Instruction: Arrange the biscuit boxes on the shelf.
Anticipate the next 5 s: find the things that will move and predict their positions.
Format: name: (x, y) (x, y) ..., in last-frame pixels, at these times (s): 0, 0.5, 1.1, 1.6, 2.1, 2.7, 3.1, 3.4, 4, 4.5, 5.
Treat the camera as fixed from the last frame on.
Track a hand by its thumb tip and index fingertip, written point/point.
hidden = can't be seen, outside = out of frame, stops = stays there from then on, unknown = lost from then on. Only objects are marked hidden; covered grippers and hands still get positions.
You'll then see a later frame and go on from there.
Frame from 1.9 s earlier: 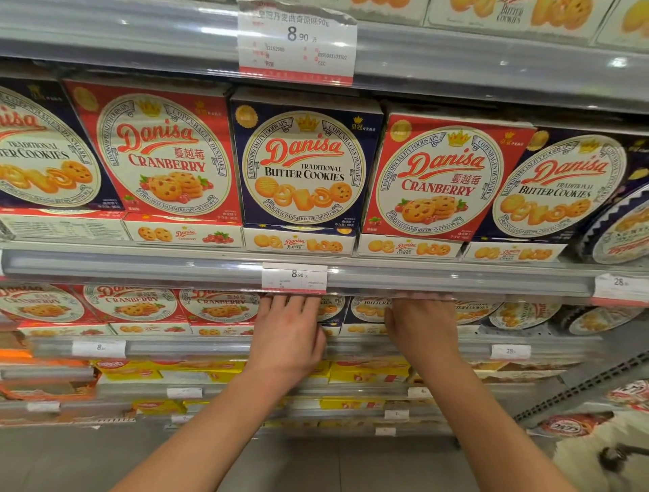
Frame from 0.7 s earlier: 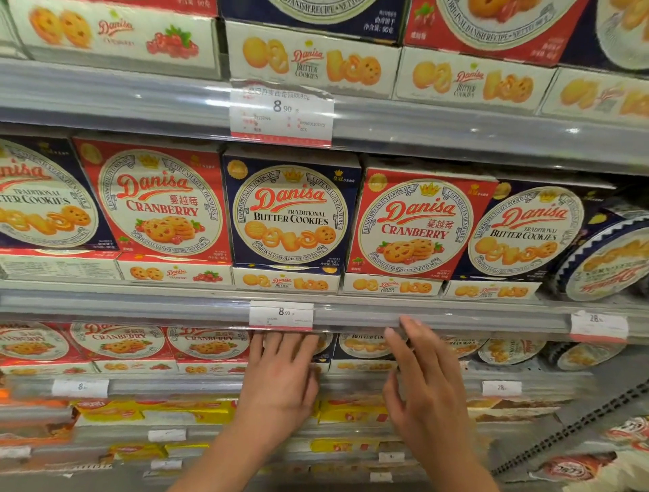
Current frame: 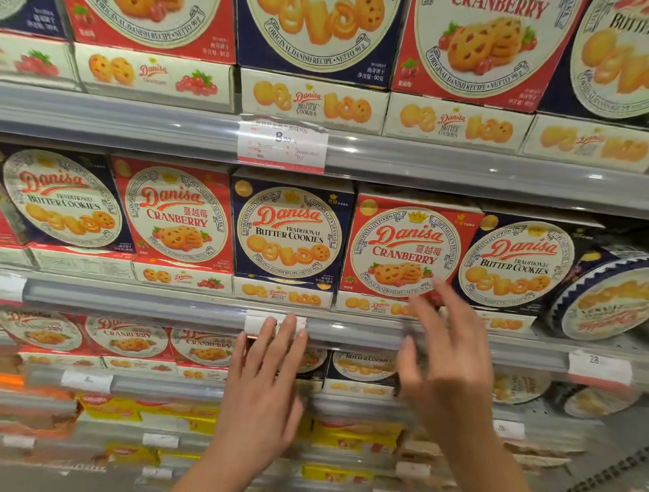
red Danisa cranberry cookie box: (408, 252) (396, 250) (404, 262) (281, 372) (123, 351) (42, 375) outside outside outside outside outside
blue Danisa butter cookie box: (63, 198) (63, 198) (63, 198) (63, 198) (63, 198) (58, 195) (36, 195) (29, 209) outside (14, 312) outside
left hand: (297, 393)/(300, 331) (295, 389)/(302, 330) (300, 389)/(306, 330) (267, 384)/(255, 357) (75, 361)/(80, 327) (2, 374)/(19, 344) outside outside outside outside outside
right hand: (416, 337)/(418, 297) (423, 252)/(442, 200) (440, 266)/(448, 227) (310, 358)/(301, 330) (144, 289)/(150, 248) (69, 204)/(104, 164) (60, 223)/(64, 175) (61, 225)/(54, 177) outside (37, 269)/(62, 242) (36, 275)/(74, 249)

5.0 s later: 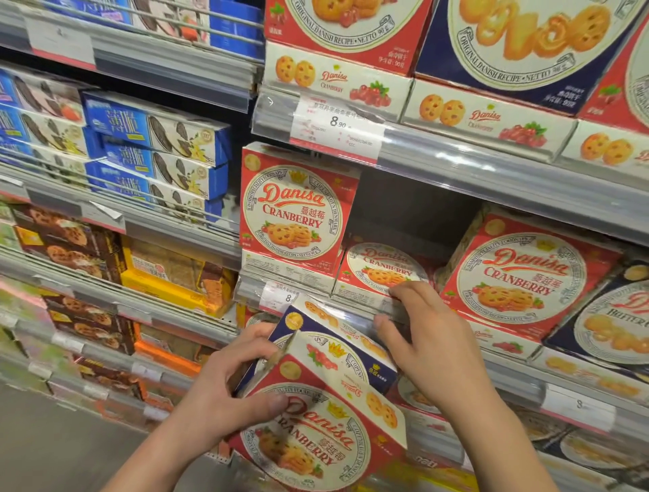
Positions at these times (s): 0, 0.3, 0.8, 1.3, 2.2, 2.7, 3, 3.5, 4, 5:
red Danisa cranberry cookie box: (316, 424) (325, 402) (362, 397) (438, 282) (404, 252) (401, 246) (399, 247) (409, 249) stops
blue Danisa butter cookie box: (330, 343) (329, 317) (337, 309) (326, 372) (340, 380) (345, 377) (344, 377) (355, 378) (474, 416) outside
left hand: (295, 390)/(294, 362) (306, 379)/(303, 349) (322, 327)/(329, 335) (317, 386)/(325, 305) (330, 371)/(338, 311) (327, 378)/(339, 316) (332, 372)/(342, 310) (346, 373)/(361, 317) (453, 409)/(473, 363) (534, 290)/(548, 236)
right hand: (377, 315)/(388, 288) (384, 339)/(386, 305) (392, 393)/(397, 350) (481, 288)/(491, 234) (430, 255)/(454, 214) (431, 252)/(452, 204) (428, 250)/(450, 203) (476, 317)/(463, 310) (513, 435)/(517, 392) outside

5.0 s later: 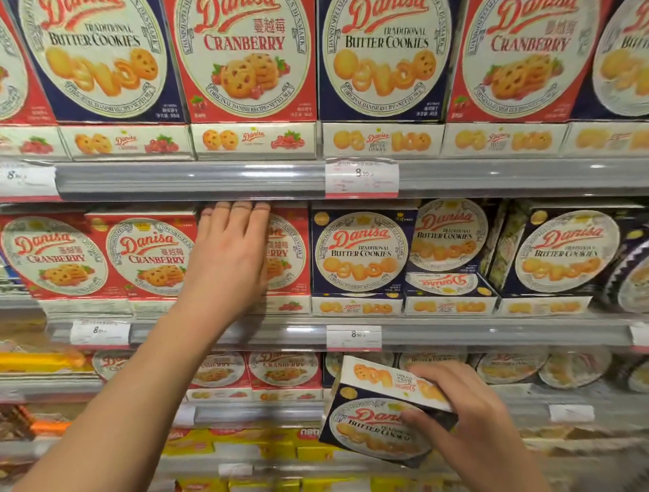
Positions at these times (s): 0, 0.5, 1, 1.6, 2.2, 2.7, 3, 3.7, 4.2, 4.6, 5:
blue Danisa butter cookie box: (385, 414) (386, 412) (385, 416) (388, 415) (392, 413) (450, 353) (500, 294) (468, 263) (460, 256) stops
left hand: (259, 255)/(255, 210) (266, 234)/(260, 209) (264, 237)/(258, 208) (275, 238)/(263, 206) (275, 246)/(264, 205) (328, 275)/(335, 216) (370, 269)/(374, 210) (376, 269)/(375, 216) (382, 274)/(375, 216) (390, 275)/(377, 216) (386, 270)/(377, 216)
right hand: (402, 416)/(407, 374) (399, 418)/(405, 372) (397, 412)/(402, 370) (399, 409)/(406, 371) (407, 411)/(410, 372) (474, 360)/(476, 320) (537, 306)/(544, 262) (499, 253)/(502, 215) (457, 274)/(488, 210) (459, 270)/(484, 210) (455, 266)/(478, 206)

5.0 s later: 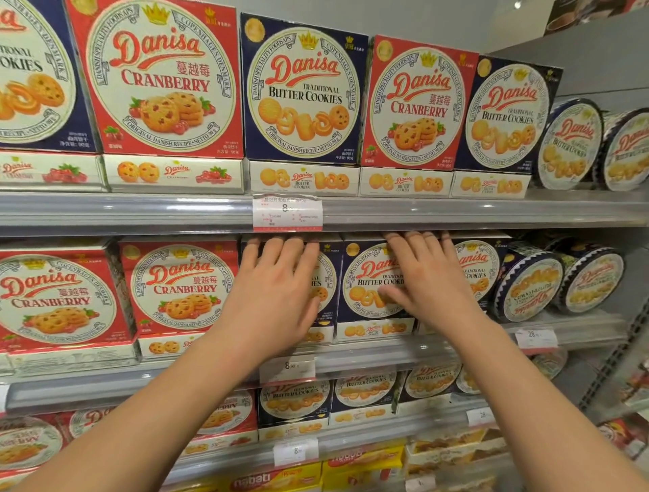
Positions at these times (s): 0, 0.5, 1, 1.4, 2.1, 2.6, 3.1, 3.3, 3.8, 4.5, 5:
red Danisa cranberry cookie box: (418, 105) (418, 105) (418, 105) (418, 105) (424, 104) (418, 168) (175, 275) (51, 309) outside outside outside
blue Danisa butter cookie box: (39, 73) (39, 73) (39, 73) (39, 73) (39, 73) (39, 73) (39, 73) (39, 73) (34, 71) outside outside
left hand: (315, 299)/(305, 248) (322, 310)/(319, 257) (315, 280)/(314, 220) (321, 267)/(312, 217) (324, 276)/(314, 218) (311, 257)/(311, 182) (114, 268)/(124, 263) outside outside outside outside
right hand: (378, 291)/(393, 237) (401, 284)/(407, 235) (409, 264)/(411, 224) (435, 134)/(441, 96) (439, 84)/(459, 31) (405, 97)/(390, 75) (87, 208)/(109, 167) outside outside outside outside

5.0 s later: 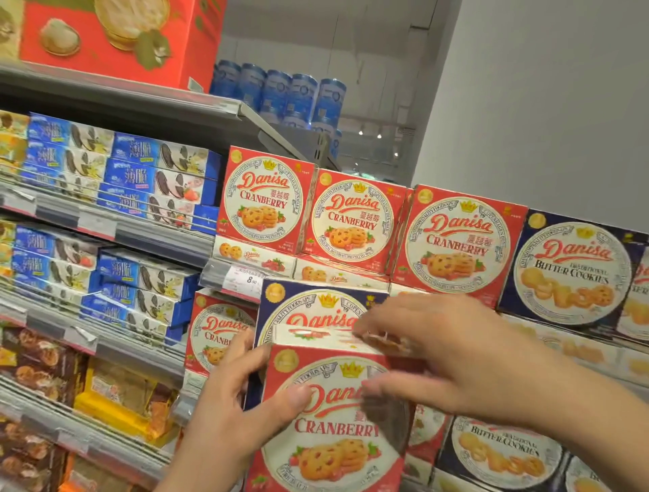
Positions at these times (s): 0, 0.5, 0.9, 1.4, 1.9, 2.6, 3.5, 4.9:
red Danisa cranberry cookie box: (333, 421) (381, 309) (352, 200) (353, 217) stops
blue Danisa butter cookie box: (314, 309) (293, 396) (351, 365) (347, 356) (348, 360) (365, 349) outside outside
left hand: (314, 416)/(314, 361) (265, 340)/(292, 380) (309, 328)/(335, 355) (320, 338)/(343, 350) (322, 337)/(344, 356) (311, 315)/(345, 341) (531, 427)/(512, 379) (502, 428)/(504, 370)
right hand: (361, 378)/(351, 336) (397, 244)/(395, 226) (379, 164)/(391, 152) (370, 180)/(379, 168) (365, 184)/(377, 169) (375, 206)/(387, 184) outside outside

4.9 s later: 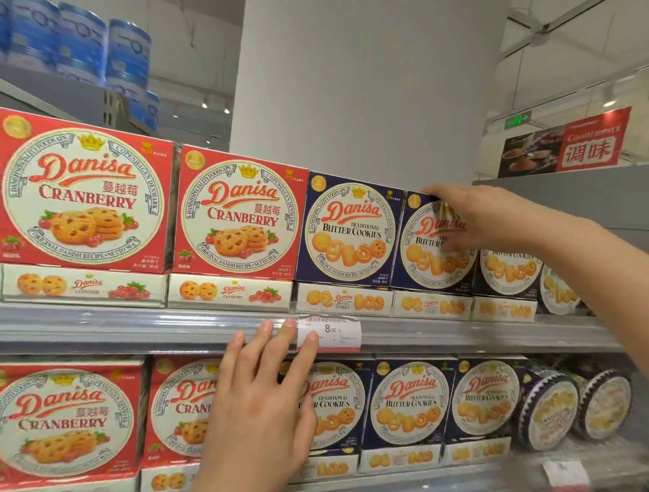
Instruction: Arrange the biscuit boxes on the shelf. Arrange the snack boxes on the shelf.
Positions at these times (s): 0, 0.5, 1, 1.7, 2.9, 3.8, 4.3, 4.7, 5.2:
left hand: (305, 399)/(307, 339) (306, 400)/(305, 340) (307, 398)/(307, 341) (298, 401)/(297, 337) outside outside outside outside outside
right hand: (440, 249)/(422, 194) (427, 238)/(420, 191) (445, 277)/(441, 246) outside outside outside outside outside outside

